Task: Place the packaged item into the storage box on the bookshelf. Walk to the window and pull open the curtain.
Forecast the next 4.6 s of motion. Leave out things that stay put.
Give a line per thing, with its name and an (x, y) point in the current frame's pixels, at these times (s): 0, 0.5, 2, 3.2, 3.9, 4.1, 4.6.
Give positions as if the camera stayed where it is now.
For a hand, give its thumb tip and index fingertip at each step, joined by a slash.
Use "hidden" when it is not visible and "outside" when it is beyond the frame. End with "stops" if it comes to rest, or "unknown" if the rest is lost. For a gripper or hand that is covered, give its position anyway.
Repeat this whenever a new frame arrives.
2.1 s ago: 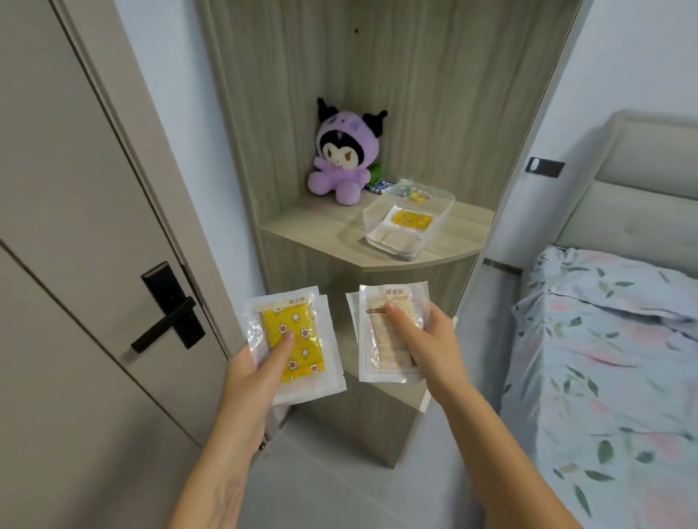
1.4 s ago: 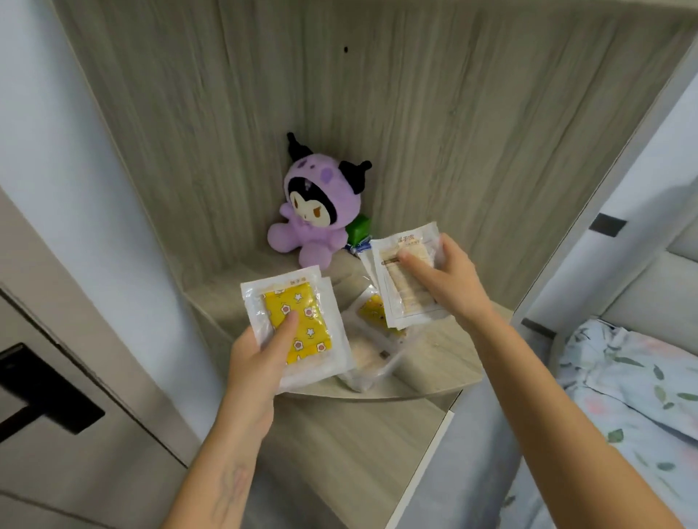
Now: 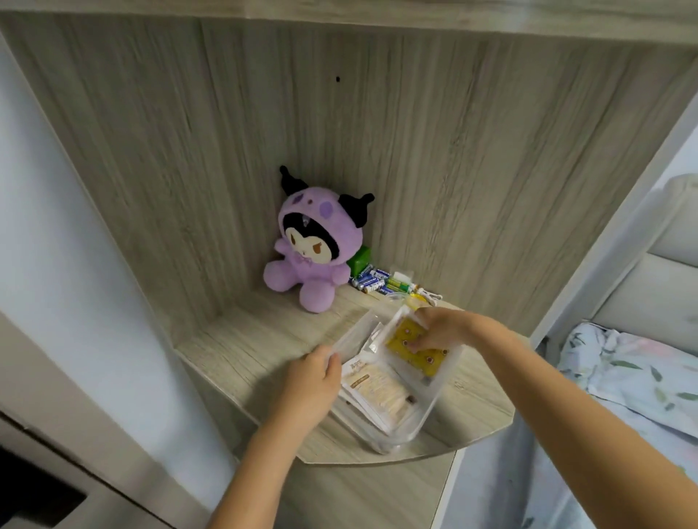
yellow patterned sachets: (414, 347) (394, 355) hidden hidden hidden hidden hidden
right hand: (405, 344)/(414, 320) (387, 352)/(387, 328) unknown

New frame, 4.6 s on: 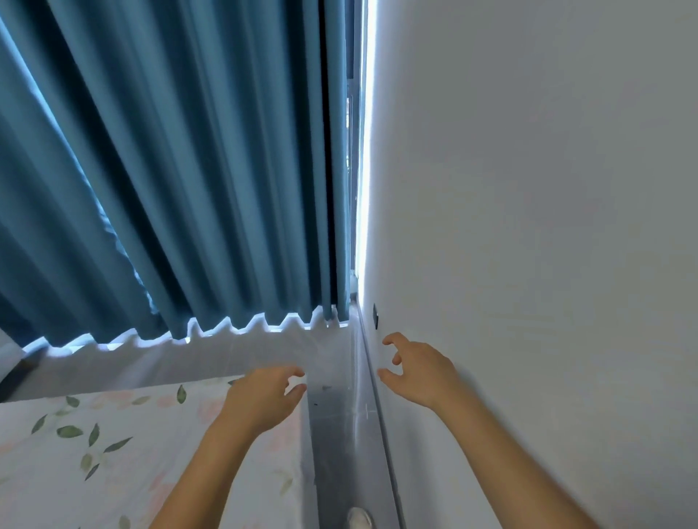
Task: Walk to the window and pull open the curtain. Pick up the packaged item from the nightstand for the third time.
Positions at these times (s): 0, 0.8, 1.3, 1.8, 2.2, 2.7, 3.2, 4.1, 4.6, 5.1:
left hand: (306, 378)/(306, 366) (280, 212)/(281, 214) (200, 176)/(198, 180) (121, 188)/(115, 189) (35, 194)/(24, 199) outside outside outside outside outside
right hand: (378, 365)/(382, 336) (315, 206)/(320, 203) (228, 170)/(228, 167) (153, 176)/(149, 174) (72, 182)/(61, 183) outside outside outside outside outside

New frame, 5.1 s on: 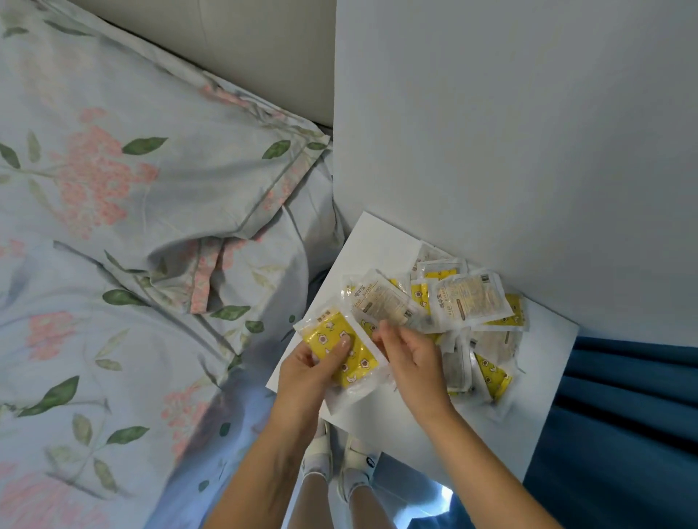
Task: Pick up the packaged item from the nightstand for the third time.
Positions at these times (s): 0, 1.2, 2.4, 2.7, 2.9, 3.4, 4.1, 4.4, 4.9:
yellow patterned sachets: (341, 349) (300, 364) (288, 385) (217, 511) outside hidden hidden hidden hidden
beige printed sachets: (384, 302) (370, 303) (389, 355) (396, 450) outside hidden hidden hidden hidden
left hand: (350, 343)/(352, 337) (293, 357)/(309, 352) (288, 378)/(298, 364) (216, 490)/(240, 456) outside unknown
right hand: (376, 322)/(369, 337) (363, 321)/(386, 283) (379, 351)/(383, 322) (386, 441)/(388, 398) outside unknown

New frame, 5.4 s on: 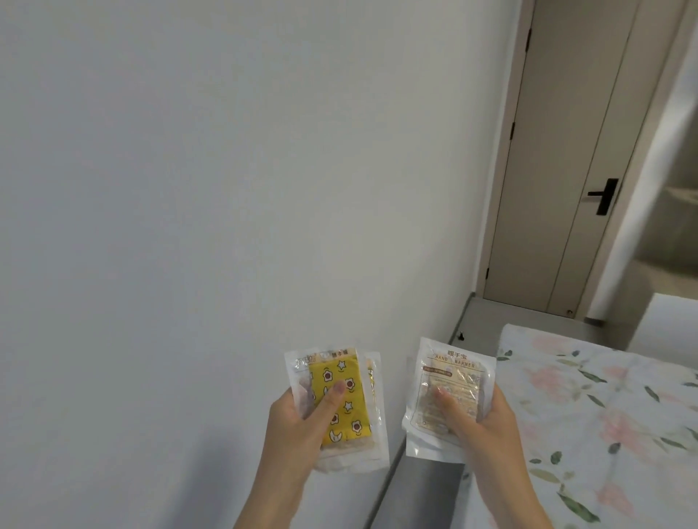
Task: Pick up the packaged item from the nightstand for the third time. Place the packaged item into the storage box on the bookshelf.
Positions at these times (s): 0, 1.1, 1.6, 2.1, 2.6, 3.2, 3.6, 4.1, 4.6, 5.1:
yellow patterned sachets: (339, 405) (442, 233) (466, 208) (484, 203) (508, 176) (541, 175) (587, 169) (657, 170) outside outside
beige printed sachets: (449, 399) (496, 243) (506, 215) (524, 206) (535, 183) (570, 178) (608, 171) (675, 175) outside outside
left hand: (341, 383)/(341, 378) (443, 222)/(442, 224) (467, 200)/(467, 201) (485, 195)/(485, 197) (509, 169)/(509, 170) (544, 171)/(544, 172) (590, 167)/(592, 168) (662, 169)/(666, 171) outside outside
right hand: (433, 390)/(445, 372) (488, 234)/(496, 229) (500, 209)/(507, 205) (517, 200)/(524, 198) (530, 179)/(536, 177) (566, 174)/(572, 173) (605, 168)/(612, 168) (673, 173)/(685, 173) outside outside

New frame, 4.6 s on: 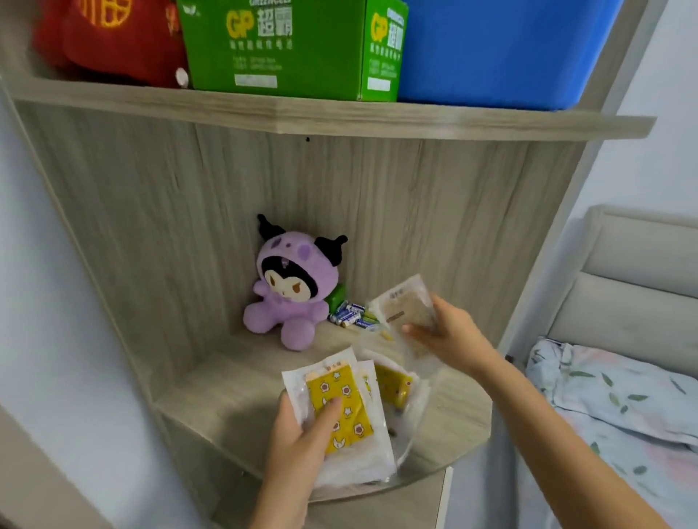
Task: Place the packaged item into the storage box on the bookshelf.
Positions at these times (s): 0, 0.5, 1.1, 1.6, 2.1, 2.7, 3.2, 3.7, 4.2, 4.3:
yellow patterned sachets: (339, 412) (341, 409) (345, 405) (389, 334) (401, 328) (398, 352) (396, 350) (391, 364) (401, 354) (401, 354)
beige printed sachets: (408, 320) (387, 344) (393, 344) hidden hidden hidden hidden (404, 348) hidden hidden
left hand: (340, 397)/(327, 381) (344, 395)/(332, 376) (347, 394)/(336, 373) (394, 344)/(370, 319) (397, 380)/(390, 355) (395, 383)/(386, 363) (396, 381)/(387, 366) (392, 383)/(393, 380) (393, 354)/(402, 336) (401, 341)/(410, 317)
right hand: (404, 328)/(411, 309) (396, 346)/(395, 327) (405, 349)/(403, 328) (388, 343)/(398, 348) (409, 328)/(412, 312) (402, 348)/(405, 335) (394, 355)/(398, 332) (459, 375)/(454, 362) (452, 407)/(450, 392) (438, 386)/(447, 375)

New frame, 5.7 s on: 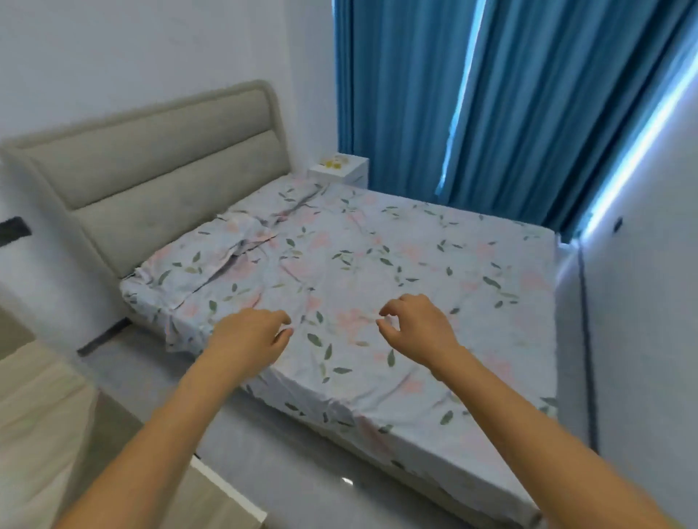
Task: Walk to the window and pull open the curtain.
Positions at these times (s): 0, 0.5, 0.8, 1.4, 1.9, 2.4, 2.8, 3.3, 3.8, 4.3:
left hand: (294, 323)/(293, 316) (638, 326)/(626, 317) outside (671, 205)/(659, 202) (635, 161)/(624, 164) (625, 123)/(618, 129) (600, 114)/(596, 117) (546, 103)/(542, 107) (481, 107)/(477, 109) (421, 105)/(420, 109)
right hand: (378, 315)/(380, 310) outside outside outside (688, 162)/(686, 162) (653, 131)/(650, 132) (629, 120)/(626, 121) (569, 102)/(566, 103) (496, 103)/(491, 103) (431, 101)/(427, 102)

